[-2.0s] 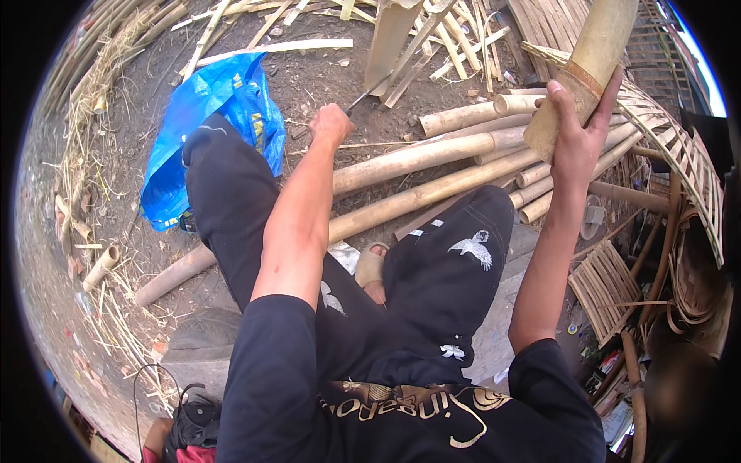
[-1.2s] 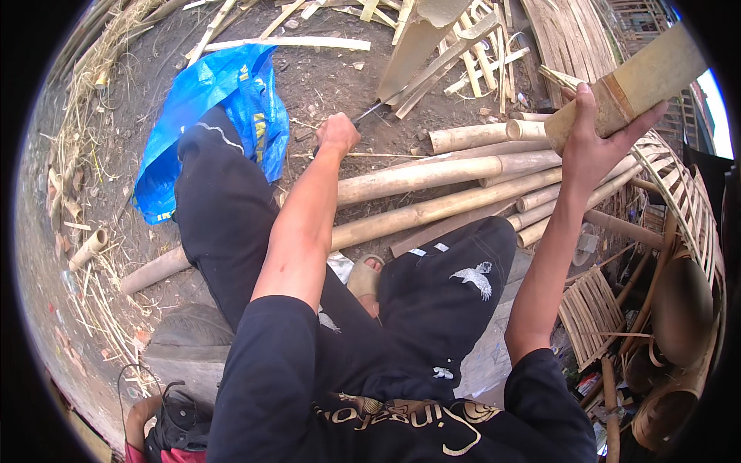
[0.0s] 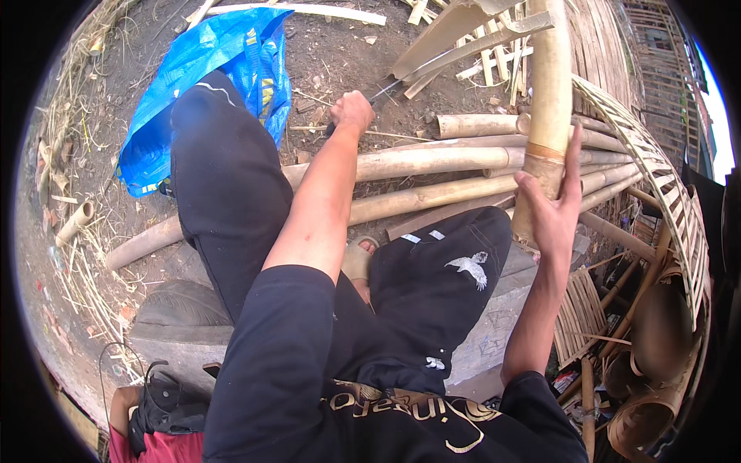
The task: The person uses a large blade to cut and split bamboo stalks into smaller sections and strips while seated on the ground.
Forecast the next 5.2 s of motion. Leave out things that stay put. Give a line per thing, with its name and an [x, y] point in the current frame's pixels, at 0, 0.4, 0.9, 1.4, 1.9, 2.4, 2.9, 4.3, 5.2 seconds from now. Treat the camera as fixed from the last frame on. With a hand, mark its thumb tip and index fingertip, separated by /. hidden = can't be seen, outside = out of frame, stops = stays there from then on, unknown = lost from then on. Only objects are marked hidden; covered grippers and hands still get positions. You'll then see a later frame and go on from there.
machete with dark handle: [382, 91] [383, 92] [396, 89] [383, 95] [389, 92] [388, 91] [388, 92] outside [320, 3]
short round bamboo club: [550, 110] [491, 102] [618, 105] [485, 116] [461, 121] [520, 161] [534, 155] [473, 177] [510, 162]
wide split bamboo section: [440, 35] [440, 38] [436, 40] [439, 40] [444, 36] [443, 31] [443, 30] [415, 11] [415, 11]
narrow bamboo strip: [475, 46] [477, 46] [463, 41] [486, 83] [493, 78] [490, 66] [486, 70] [473, 87] [473, 87]
left hand: [362, 111]/[356, 108] [369, 105]/[364, 103] [380, 109]/[371, 104] [366, 117]/[360, 114] [367, 115]/[362, 112] [369, 114]/[362, 109] [372, 115]/[364, 108] [388, 34]/[361, 43] [280, 42]/[279, 34]
right hand: [526, 175]/[574, 131] [481, 169]/[516, 138] [575, 148]/[622, 128] [488, 174]/[510, 128] [466, 180]/[483, 130] [493, 233]/[531, 195] [450, 301]/[521, 271] [436, 233]/[462, 191] [522, 226]/[551, 193]

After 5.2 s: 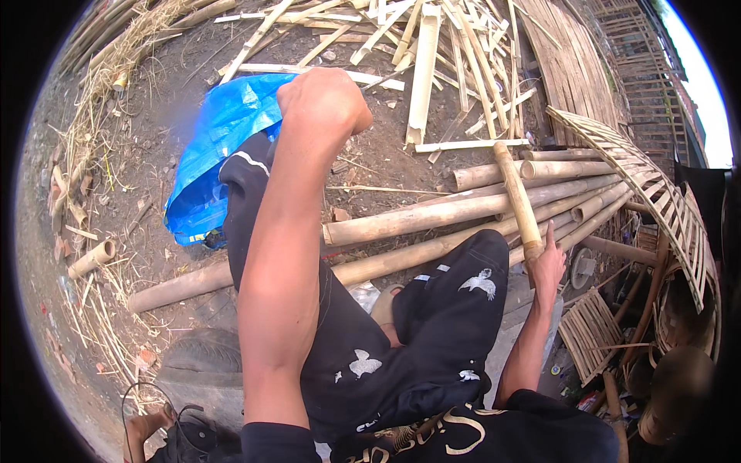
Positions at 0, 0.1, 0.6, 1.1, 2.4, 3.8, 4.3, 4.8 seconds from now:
machete with dark handle: [376, 83] [394, 83] [298, 147] [386, 71] [385, 33] outside [510, 41] [507, 28]
short round bamboo club: [520, 205] [521, 194] [502, 159] stops
wide split bamboo section: [424, 73] [424, 73] [424, 73] [448, 101] [401, 100] [324, 49] [508, 73] [489, 79]
narrow bamboo strip: [470, 145] [470, 145] [470, 145] [467, 162] [466, 175] [590, 47] [609, 63] [609, 63]
left hand: [347, 116]/[339, 107] [352, 119]/[345, 111] [362, 126]/[354, 127] [346, 100]/[335, 110] [400, 82]/[387, 82] [334, 27]/[313, 34] [482, 109]/[454, 108] [479, 112]/[436, 138]
right hand: [534, 258]/[555, 225] [535, 240]/[554, 215] [424, 128]/[432, 125] [447, 137]/[443, 132] [427, 172]/[439, 159] [559, 55]/[570, 73] [512, 90]/[512, 73] [487, 118]/[495, 101]

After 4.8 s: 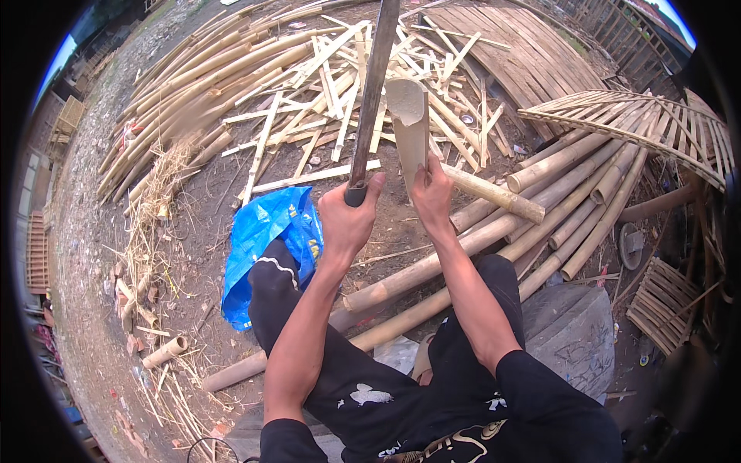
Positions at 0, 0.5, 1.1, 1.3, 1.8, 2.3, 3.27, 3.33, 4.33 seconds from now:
machete with dark handle: [370, 98] [376, 132] [380, 144] [379, 146] [377, 143] [378, 147] [359, 149] [360, 147] [403, 154]
short round bamboo club: [486, 190] [486, 190] [486, 190] [486, 190] [486, 190] [486, 190] [471, 184] [473, 183] [720, 190]
wide split bamboo section: [410, 133] [400, 146] [394, 149] [397, 151] [393, 151] [395, 150] [376, 168] [378, 166] [400, 188]
left hand: [382, 176]/[365, 209] [388, 184]/[369, 219] [389, 186]/[369, 213] [386, 187]/[370, 211] [383, 184]/[366, 212] [382, 185]/[367, 209] [350, 201]/[340, 219] [350, 202]/[339, 218] [372, 205]/[360, 198]
right hand: [422, 167]/[422, 149] [406, 172]/[406, 157] [400, 177]/[399, 164] [401, 177]/[399, 164] [401, 176]/[400, 162] [402, 176]/[400, 163] [501, 208]/[505, 183] [502, 206]/[506, 185] unknown

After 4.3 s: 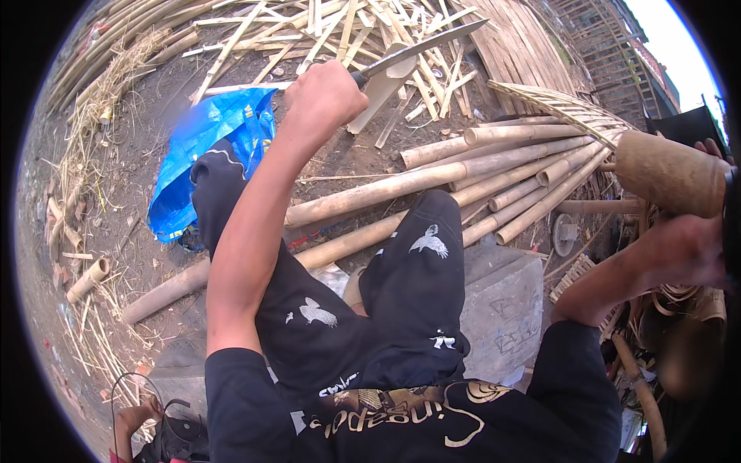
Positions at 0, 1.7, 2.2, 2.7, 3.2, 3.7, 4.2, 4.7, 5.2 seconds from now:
machete with dark handle: [394, 60] [380, 71] [376, 99] [370, 85] [351, 115] [347, 128] [343, 136] [350, 141] [351, 138]
short round bamboo club: [677, 176] hidden [480, 159] [609, 152] [439, 137] [402, 154] [488, 120] [401, 148] [585, 116]
wide split bamboo section: [380, 90] [381, 88] [395, 90] [376, 84] [375, 78] [373, 90] [376, 80] [409, 90] [395, 81]
narrow bamboo strip: hidden hidden hidden hidden [392, 81] [390, 93] [395, 87] [424, 103] [419, 84]
left hand: [348, 99]/[335, 93] [338, 97]/[329, 89] [340, 112]/[333, 105] [323, 110]/[317, 107] [328, 136]/[322, 135] [331, 140]/[325, 138] [327, 153]/[323, 151] [334, 153]/[333, 153] [336, 156]/[330, 156]

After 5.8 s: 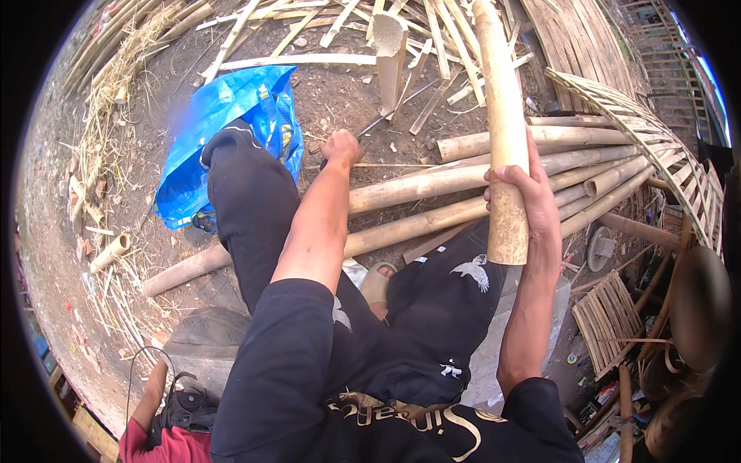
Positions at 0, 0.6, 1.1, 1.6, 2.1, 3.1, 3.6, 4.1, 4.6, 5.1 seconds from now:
machete with dark handle: [373, 124] [379, 121] [380, 129] [394, 124] [384, 130] [390, 131] [389, 130] [391, 133] [383, 133] [414, 125]
short round bamboo club: [506, 127] [439, 159] [626, 165] [506, 154] [435, 176] [461, 195] [600, 143] [479, 211] [450, 201] [451, 164]
wide split bamboo section: [389, 60] [420, 60] [418, 66] [446, 65] [412, 64] [426, 67] [425, 57] [469, 67] [434, 80] [434, 80]
narrow bamboo strip: [410, 76] [408, 91] [416, 88] [454, 68] [427, 87] [439, 91] [429, 82] [452, 110] stops
left hand: [351, 146]/[347, 143] [353, 137]/[352, 137] [362, 146]/[357, 143] [376, 142]/[372, 140] [365, 144]/[360, 140] [368, 146]/[365, 145] [371, 148]/[366, 146] [377, 156]/[369, 152] [374, 153]/[366, 148] [420, 134]/[398, 159]
right hand: [498, 174]/[518, 130] [431, 208]/[456, 165] [528, 169]/[621, 174] [477, 211]/[515, 159] [434, 234]/[456, 186] [443, 256]/[473, 212] [476, 294]/[567, 244] [449, 276]/[488, 237] [431, 246]/[464, 216] [415, 179]/[436, 169]

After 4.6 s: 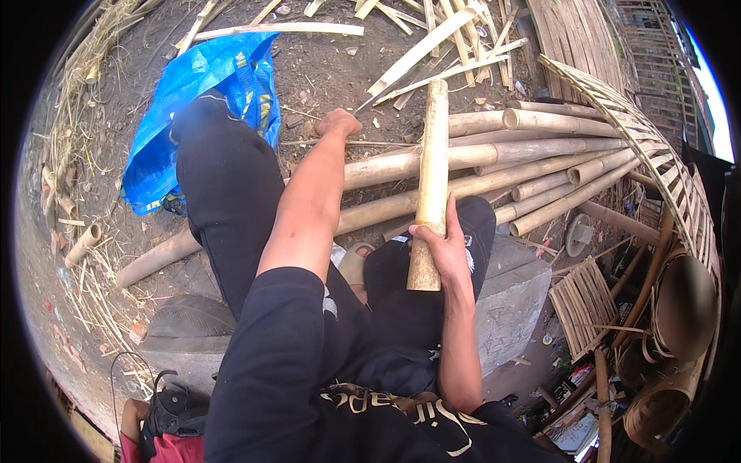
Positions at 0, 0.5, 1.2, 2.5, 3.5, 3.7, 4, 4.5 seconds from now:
machete with dark handle: [362, 106] [398, 99] [410, 120] [424, 170] [423, 139] [357, 157] [468, 117] [390, 125]
short round bamboo club: [433, 179] [433, 125] stops
wide split bamboo section: [421, 50] [421, 50] [421, 50] [420, 17] outside [437, 17] outside outside
left hand: [352, 127]/[343, 121] [404, 109]/[379, 134] [385, 54]/[369, 59] [369, 54]/[364, 39] [404, 4]/[372, 54] [420, 41]/[378, 79] [395, 13]/[365, 58] [362, 8]/[349, 60]
right hand: [415, 228]/[449, 196] [400, 156]/[421, 146] [404, 164]/[402, 178] [446, 238]/[435, 237] [420, 220]/[390, 234] [367, 200]/[352, 224] [460, 194]/[419, 214] [393, 181]/[371, 205]

